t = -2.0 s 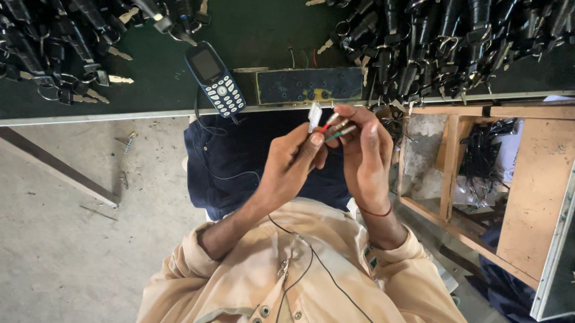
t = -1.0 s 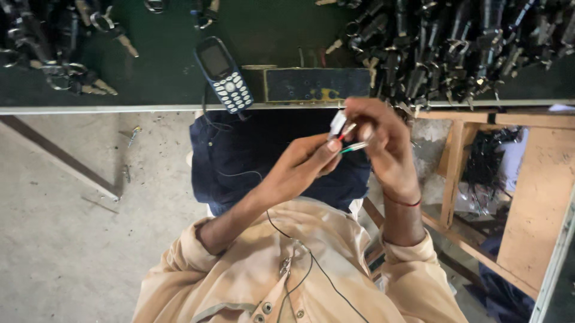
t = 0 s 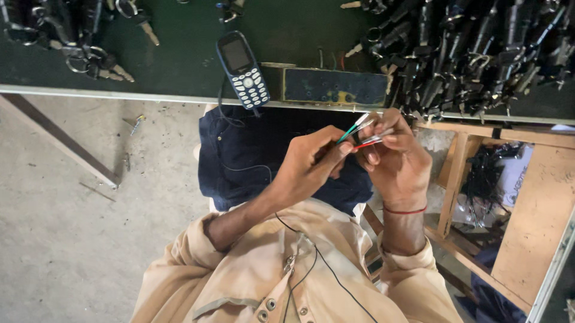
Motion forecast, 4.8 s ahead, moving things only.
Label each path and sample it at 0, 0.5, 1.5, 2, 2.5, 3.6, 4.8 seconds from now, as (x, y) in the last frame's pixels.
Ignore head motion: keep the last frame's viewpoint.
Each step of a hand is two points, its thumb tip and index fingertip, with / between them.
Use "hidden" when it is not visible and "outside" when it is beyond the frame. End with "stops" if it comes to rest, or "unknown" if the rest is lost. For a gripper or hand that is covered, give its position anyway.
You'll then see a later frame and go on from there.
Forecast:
black ignition switch with wire harness: (354, 144) (331, 131) (332, 143) (332, 136) (330, 140) (330, 139) (326, 149)
left hand: (349, 146)/(352, 148) (322, 129)/(327, 138) (334, 129)/(333, 138) (335, 121)/(338, 130) (331, 130)/(335, 135) (331, 127)/(333, 138) (326, 128)/(321, 138)
right hand: (391, 138)/(385, 132) (375, 135)/(372, 132) (356, 125)/(346, 128) (349, 123)/(340, 131) (346, 127)/(338, 135) (347, 113)/(337, 123) (335, 120)/(330, 118)

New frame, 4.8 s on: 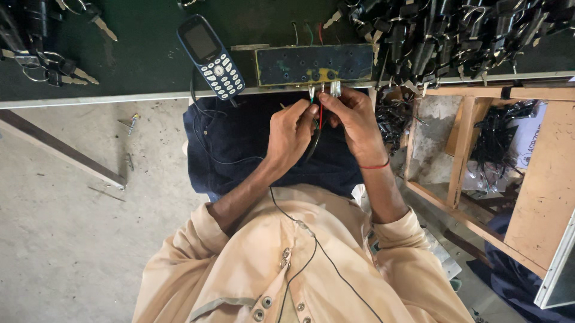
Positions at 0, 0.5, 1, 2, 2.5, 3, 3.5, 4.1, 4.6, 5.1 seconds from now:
black ignition switch with wire harness: (318, 130) (315, 132) (318, 132) (316, 133) (315, 134) (315, 134) (315, 134) (315, 127) (316, 119) (298, 128)
left hand: (315, 108)/(311, 119) (312, 103)/(307, 117) (315, 107)/(311, 118) (304, 105)/(299, 118) (301, 107)/(296, 120) (304, 106)/(296, 122) (303, 106)/(297, 121) (302, 101)/(301, 114) (310, 90)/(313, 103) (359, 166)/(367, 131)
right hand: (324, 98)/(319, 96) (323, 98)/(318, 95) (325, 96)/(320, 95) (323, 95)/(319, 92) (323, 94)/(319, 91) (322, 93)/(318, 92) (322, 95)/(318, 92) (324, 104)/(314, 102) (299, 122)/(288, 112) (359, 162)/(358, 152)

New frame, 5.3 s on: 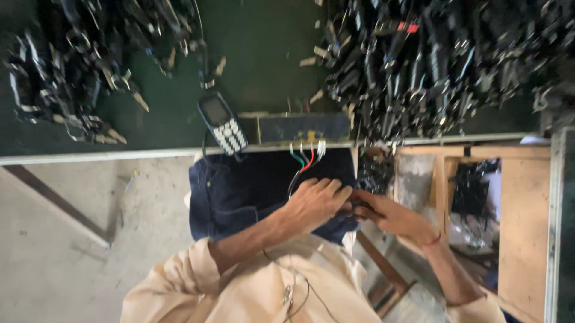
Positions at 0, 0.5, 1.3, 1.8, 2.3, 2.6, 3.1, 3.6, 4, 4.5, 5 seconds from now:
black ignition switch with wire harness: (295, 181) (286, 180) (309, 187) (299, 188) (291, 194) (288, 188) (286, 182) (302, 184) (286, 186) (281, 183) (399, 296)
pair of black-headed keys on a ring: (358, 204) (362, 194) (367, 173) (343, 180) (353, 181) (346, 182) (347, 177) (355, 176) (345, 178) (347, 173) (447, 177)
left hand: (348, 210)/(347, 192) (348, 203)/(343, 191) (345, 202)/(339, 182) (340, 201)/(334, 183) (338, 203)/(331, 191) (334, 204)/(329, 189) (324, 195)/(325, 188) (332, 191)/(332, 188) (323, 196)/(325, 183) (324, 193)/(325, 182) (372, 298)/(394, 275)
right hand: (356, 212)/(346, 198) (367, 202)/(364, 189) (364, 178)/(361, 163) (342, 181)/(338, 165) (346, 192)/(352, 197) (347, 195)/(351, 184) (350, 193)/(346, 187) (345, 182)/(347, 174) (342, 181)/(343, 173) (342, 179)/(345, 173) (448, 179)/(443, 159)

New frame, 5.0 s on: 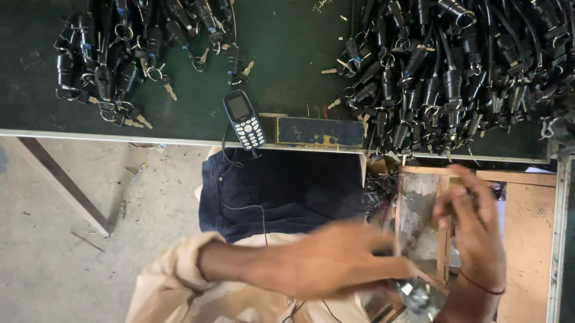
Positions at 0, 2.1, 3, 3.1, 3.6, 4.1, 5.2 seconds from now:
black ignition switch with wire harness: hidden (354, 49) (325, 117) (337, 140) (343, 166) (339, 179) (311, 190)
left hand: (379, 291)/(402, 268) (249, 29)/outside (324, 129)/(335, 134) (334, 146)/(343, 153) (336, 171)/(341, 171) (335, 175)/(341, 176) (317, 172)/(317, 174)
right hand: (455, 191)/(451, 173) (334, 43)/(353, 30) (341, 182)/(343, 164) (358, 170)/(363, 147) (366, 165)/(372, 142) (369, 183)/(362, 175) (337, 173)/(327, 168)

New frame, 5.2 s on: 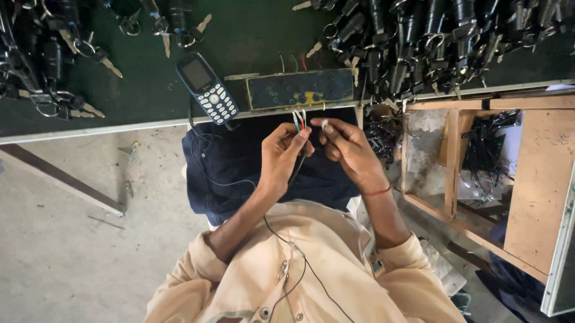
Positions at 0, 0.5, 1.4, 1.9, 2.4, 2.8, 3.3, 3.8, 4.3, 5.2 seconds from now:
black ignition switch with wire harness: (303, 151) (302, 152) (304, 146) (302, 152) (314, 162) (312, 161) (304, 154) (302, 149) stops
left hand: (306, 130)/(307, 132) (307, 129)/(309, 128) (307, 125)/(305, 126) (301, 119)/(307, 134) (315, 140)/(310, 156) (317, 139)/(318, 148) (306, 125)/(307, 131) (305, 121)/(305, 124) (304, 119)/(305, 123) (294, 118)/(297, 123)
right hand: (329, 127)/(318, 123) (322, 118)/(313, 116) (321, 115)/(314, 117) (321, 115)/(312, 116) (321, 126)/(310, 123) (323, 124)/(316, 123) (333, 123)/(323, 117) (328, 125)/(318, 124) (316, 115)/(309, 132) (311, 117)/(306, 123)

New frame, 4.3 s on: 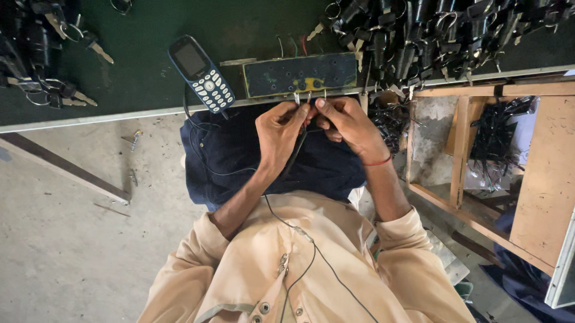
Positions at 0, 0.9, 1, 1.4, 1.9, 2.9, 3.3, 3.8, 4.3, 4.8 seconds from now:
black ignition switch with wire harness: (303, 137) (303, 139) (307, 139) (306, 139) (305, 138) (300, 140) (300, 142) (299, 139) (282, 135) (281, 135)
pair of black-headed keys on a ring: hidden hidden hidden hidden hidden hidden hidden hidden (354, 149) (368, 127)
left hand: (306, 107)/(307, 111) (296, 106)/(298, 111) (297, 108)/(299, 115) (299, 106)/(301, 112) (300, 104)/(299, 113) (289, 105)/(288, 116) (290, 102)/(290, 112) (282, 127)/(284, 127) (336, 164)/(339, 141) (341, 151)/(330, 140)
right hand: (318, 102)/(311, 120) (313, 105)/(308, 111) (315, 104)/(310, 109) (316, 105)/(310, 108) (315, 104)/(309, 108) (313, 105)/(308, 107) (301, 140)/(289, 131) (330, 152)/(323, 138) (350, 159)/(350, 152) (397, 135)/(387, 117)

